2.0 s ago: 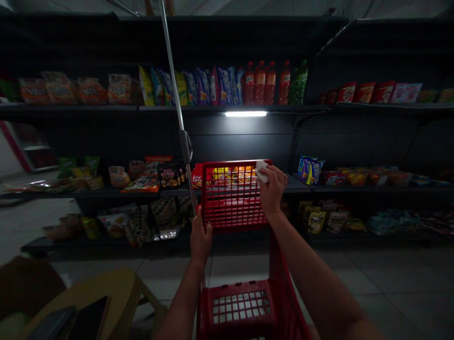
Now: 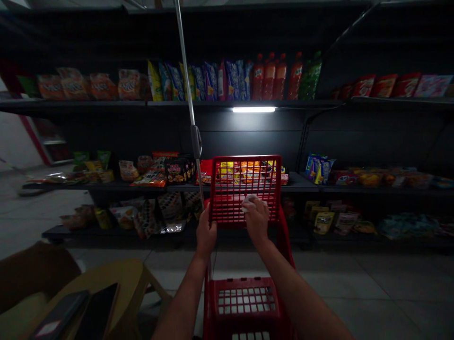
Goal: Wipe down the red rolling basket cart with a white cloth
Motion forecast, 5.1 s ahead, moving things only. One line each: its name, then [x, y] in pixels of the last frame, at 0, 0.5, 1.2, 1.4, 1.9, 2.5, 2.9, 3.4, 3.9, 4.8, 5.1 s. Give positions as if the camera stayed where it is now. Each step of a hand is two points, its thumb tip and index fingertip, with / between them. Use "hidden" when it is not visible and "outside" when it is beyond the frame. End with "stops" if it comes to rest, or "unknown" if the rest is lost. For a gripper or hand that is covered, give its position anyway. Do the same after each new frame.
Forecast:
white cloth: [250, 201] [262, 208] [234, 217] [262, 214] [220, 220] [257, 221] [226, 222] [262, 221] [223, 226] [255, 226] [267, 223]
red basket cart with hinged grid flap: [247, 246] [245, 247] [245, 248] [245, 246] [245, 248] [245, 248] [244, 248] [246, 249] [247, 250] [248, 254] [248, 256]
right hand: [248, 210]/[242, 206] [263, 215]/[257, 214] [239, 225]/[232, 222] [264, 220]/[257, 219] [218, 236]/[213, 233] [259, 225]/[253, 223] [226, 231]/[221, 229] [266, 226]/[259, 220] [226, 234]/[220, 231] [259, 232]/[253, 231] [271, 228]/[265, 225]

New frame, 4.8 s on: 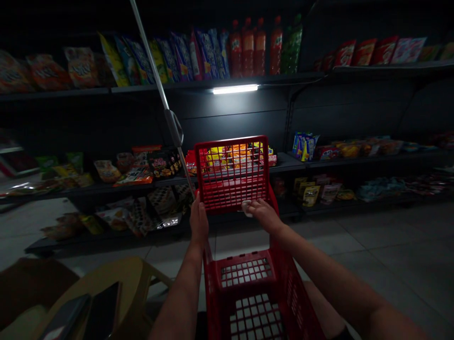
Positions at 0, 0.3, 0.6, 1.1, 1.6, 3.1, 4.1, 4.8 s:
white cloth: [247, 208] [257, 203] [204, 178] [197, 190] [206, 148] [269, 155] [204, 196] [305, 193]
red basket cart with hinged grid flap: [241, 234] [242, 236] [240, 234] [240, 233] [240, 233] [242, 235] hidden [247, 243]
left hand: [201, 204]/[200, 192] [198, 204]/[199, 193] [192, 206]/[191, 193] unknown
right hand: [251, 213]/[245, 212] [261, 207]/[256, 206] [212, 191]/[202, 183] [199, 197]/[194, 195] [212, 156]/[199, 150] [273, 157]/[268, 148] [202, 206]/[198, 207] [308, 195]/[315, 186]

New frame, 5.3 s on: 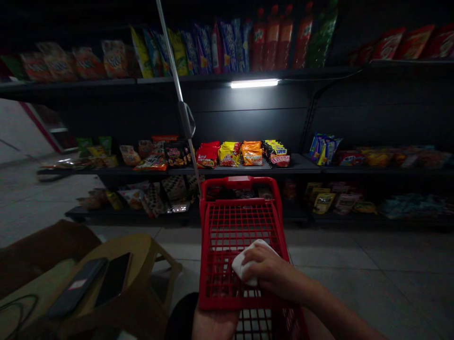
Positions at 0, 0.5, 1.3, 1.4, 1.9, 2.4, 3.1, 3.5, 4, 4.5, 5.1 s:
white cloth: [248, 261] [251, 239] [253, 267] [251, 269] [241, 212] [245, 208] [231, 212] [234, 225] [211, 222] [207, 232] [208, 253]
red basket cart with hinged grid flap: [243, 253] [242, 258] [244, 262] [243, 261] [240, 257] [240, 258] [238, 261] [242, 263] stops
left hand: [212, 282]/[215, 266] [214, 309]/[216, 280] [223, 302]/[237, 295] [229, 300]/[241, 293] [237, 303]/[243, 295] [234, 307]/[244, 296] [234, 308]/[242, 297] [234, 310]/[244, 299] [236, 312]/[241, 302] [234, 313]/[241, 298] [233, 312]/[242, 298]
right hand: [252, 273]/[244, 280] [263, 250]/[248, 243] [256, 304]/[239, 287] [255, 303]/[242, 292] [237, 221]/[231, 214] [249, 215]/[245, 213] [238, 218]/[230, 215] [234, 242]/[225, 235] [212, 225]/[207, 217] [212, 237]/[207, 235] [210, 260]/[206, 259]

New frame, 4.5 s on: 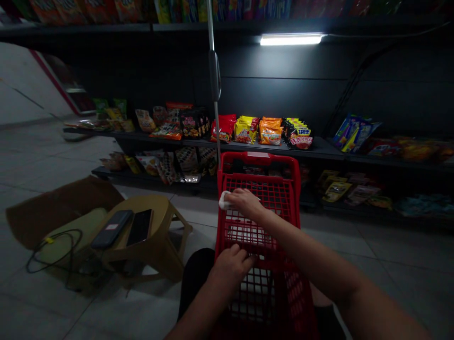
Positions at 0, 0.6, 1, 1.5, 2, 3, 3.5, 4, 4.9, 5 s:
white cloth: [225, 200] [227, 218] [267, 186] [249, 198] [266, 200] [268, 205] [259, 212] [238, 210] [225, 219] [224, 220]
right hand: [230, 205]/[225, 203] [228, 224]/[224, 223] [270, 190]/[266, 186] [240, 215]/[231, 205] [271, 209]/[268, 201] [273, 214]/[268, 207] [269, 221]/[261, 214] [241, 219]/[236, 215] [229, 229]/[224, 222] [228, 233]/[221, 225]

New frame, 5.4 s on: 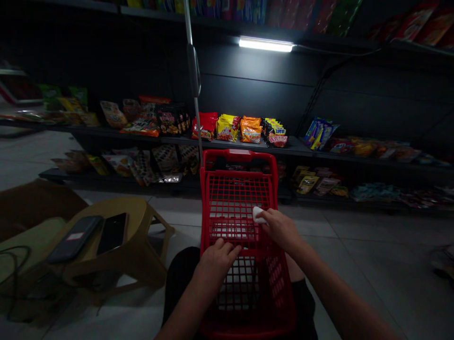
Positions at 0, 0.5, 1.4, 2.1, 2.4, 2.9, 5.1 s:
white cloth: [258, 215] [232, 221] [266, 229] [249, 241] [266, 231] [268, 177] [246, 151]
right hand: [264, 223]/[259, 217] [240, 229]/[231, 225] [274, 236]/[265, 232] [260, 247]/[249, 245] [278, 237]/[272, 235] [272, 181]/[271, 182] [248, 156]/[244, 148]

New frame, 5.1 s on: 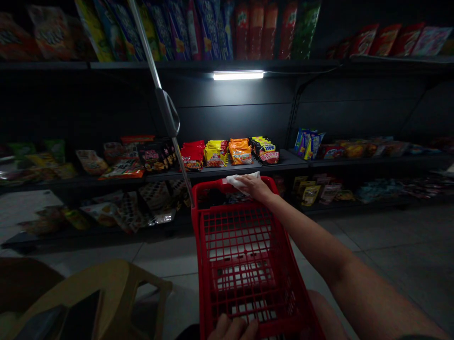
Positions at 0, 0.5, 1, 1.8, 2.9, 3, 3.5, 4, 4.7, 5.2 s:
white cloth: [240, 181] [230, 177] [185, 198] [263, 183] [294, 326] [285, 326] [250, 242] [240, 256] [233, 300] [212, 225]
red basket cart with hinged grid flap: hidden hidden [242, 264] [246, 271] [250, 283] [249, 283] [246, 284] [251, 284] [249, 289] [248, 282]
right hand: [242, 188]/[237, 179] [222, 180]/[223, 178] [191, 206]/[187, 198] [265, 189]/[257, 188] outside [299, 326]/[278, 313] [250, 254]/[239, 255] [257, 259]/[242, 255] [241, 317]/[223, 329] [217, 236]/[204, 231]

